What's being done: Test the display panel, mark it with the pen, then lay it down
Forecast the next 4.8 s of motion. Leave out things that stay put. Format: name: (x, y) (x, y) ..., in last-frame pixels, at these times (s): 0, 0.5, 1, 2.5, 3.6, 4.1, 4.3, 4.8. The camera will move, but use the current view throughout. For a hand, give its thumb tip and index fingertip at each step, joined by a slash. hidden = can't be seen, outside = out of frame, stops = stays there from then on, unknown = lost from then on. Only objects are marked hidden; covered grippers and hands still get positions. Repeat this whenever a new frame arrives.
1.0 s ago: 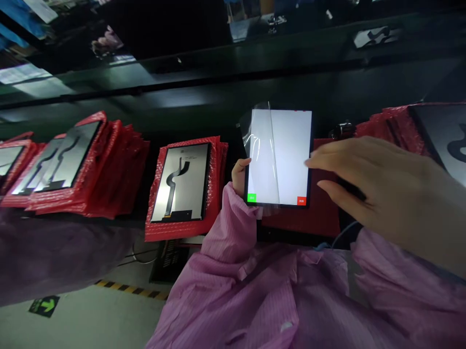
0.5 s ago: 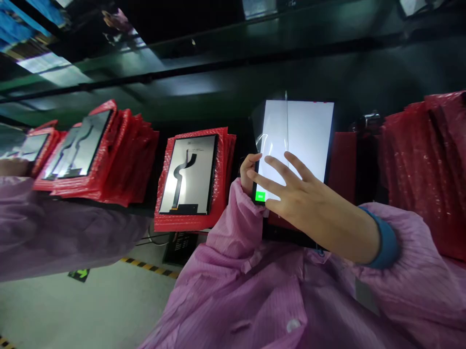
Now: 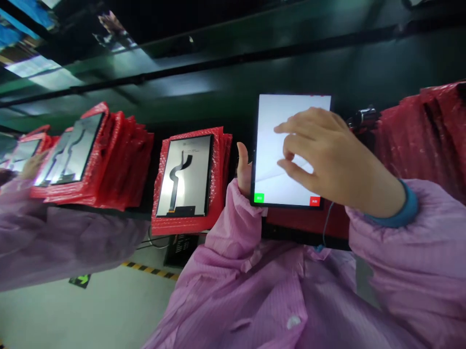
tablet display panel with flex cable: (291, 150) (292, 151) (288, 149) (269, 140) (264, 134) stops
blue marker pen: hidden hidden hidden hidden (376, 126) (391, 120) (387, 121) (406, 137)
left hand: (239, 139)/(268, 139) (242, 140)/(275, 139) (239, 139)/(277, 139) (225, 139)/(272, 123) (212, 144)/(247, 125) (210, 146)/(240, 123) (211, 146)/(236, 130) (213, 145)/(240, 130)
right hand: (281, 160)/(280, 160) (305, 132)/(321, 131) (313, 199)/(328, 164) (354, 156)/(360, 143) (366, 133)/(359, 133) (379, 129)/(375, 130) (379, 127)/(374, 129) (380, 134)/(381, 134)

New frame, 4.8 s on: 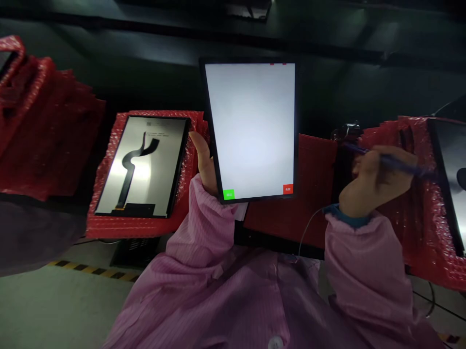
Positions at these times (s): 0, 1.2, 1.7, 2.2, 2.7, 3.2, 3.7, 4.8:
blue marker pen: (390, 161) (316, 195) (316, 193) (316, 194) (316, 195) (317, 195) (319, 192) (320, 197)
left hand: (186, 133)/(224, 120) (193, 129)/(229, 117) (193, 130)/(226, 116) (194, 130)/(228, 120) (195, 130)/(235, 120) (194, 130)/(232, 117) (193, 130)/(231, 119) (194, 133)/(235, 126)
right hand: (368, 154)/(367, 153) (293, 184)/(300, 189) (293, 183)/(301, 189) (294, 182)/(301, 189) (294, 182)/(302, 191) (296, 183)/(303, 192) (299, 179)/(304, 187) (296, 182)/(303, 191)

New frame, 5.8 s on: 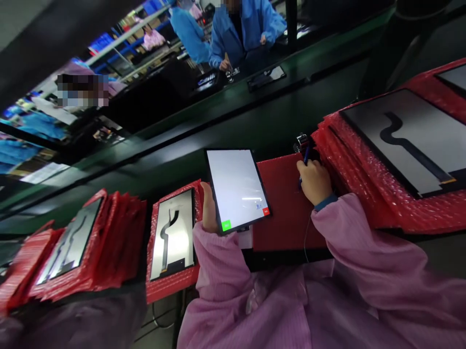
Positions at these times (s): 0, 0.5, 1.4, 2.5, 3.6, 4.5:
tablet display panel with flex cable: (237, 189) (254, 187) (261, 186) (260, 186) (263, 184) (258, 183)
blue marker pen: (304, 164) (298, 169) (309, 172) (314, 166) (306, 175) (303, 169)
left hand: (202, 180)/(236, 175) (252, 170)/(237, 151) (274, 176)/(275, 174) (272, 174)/(273, 177) (272, 166)/(259, 142) (233, 216)/(236, 209)
right hand: (307, 170)/(298, 170) (277, 176)/(281, 175) (286, 176)/(292, 170) (322, 146)/(312, 166) (310, 166)/(300, 171) (267, 221)/(248, 196)

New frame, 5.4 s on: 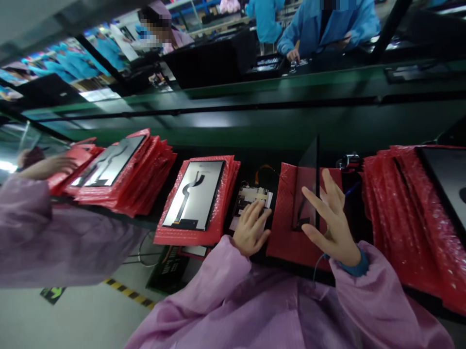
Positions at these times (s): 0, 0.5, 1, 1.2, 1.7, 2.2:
tablet display panel with flex cable: (307, 189) (326, 201) (321, 202) (312, 204) (305, 211) (305, 211)
left hand: (269, 230)/(272, 211) (276, 241)/(281, 217) (269, 236)/(279, 218) (268, 235)/(279, 215) (259, 199)/(264, 195) (271, 191)/(272, 197)
right hand: (302, 223)/(305, 189) (344, 229)/(358, 206) (343, 241)/(359, 224) (333, 237)/(345, 219) (305, 213)/(301, 205) (280, 196)/(276, 200)

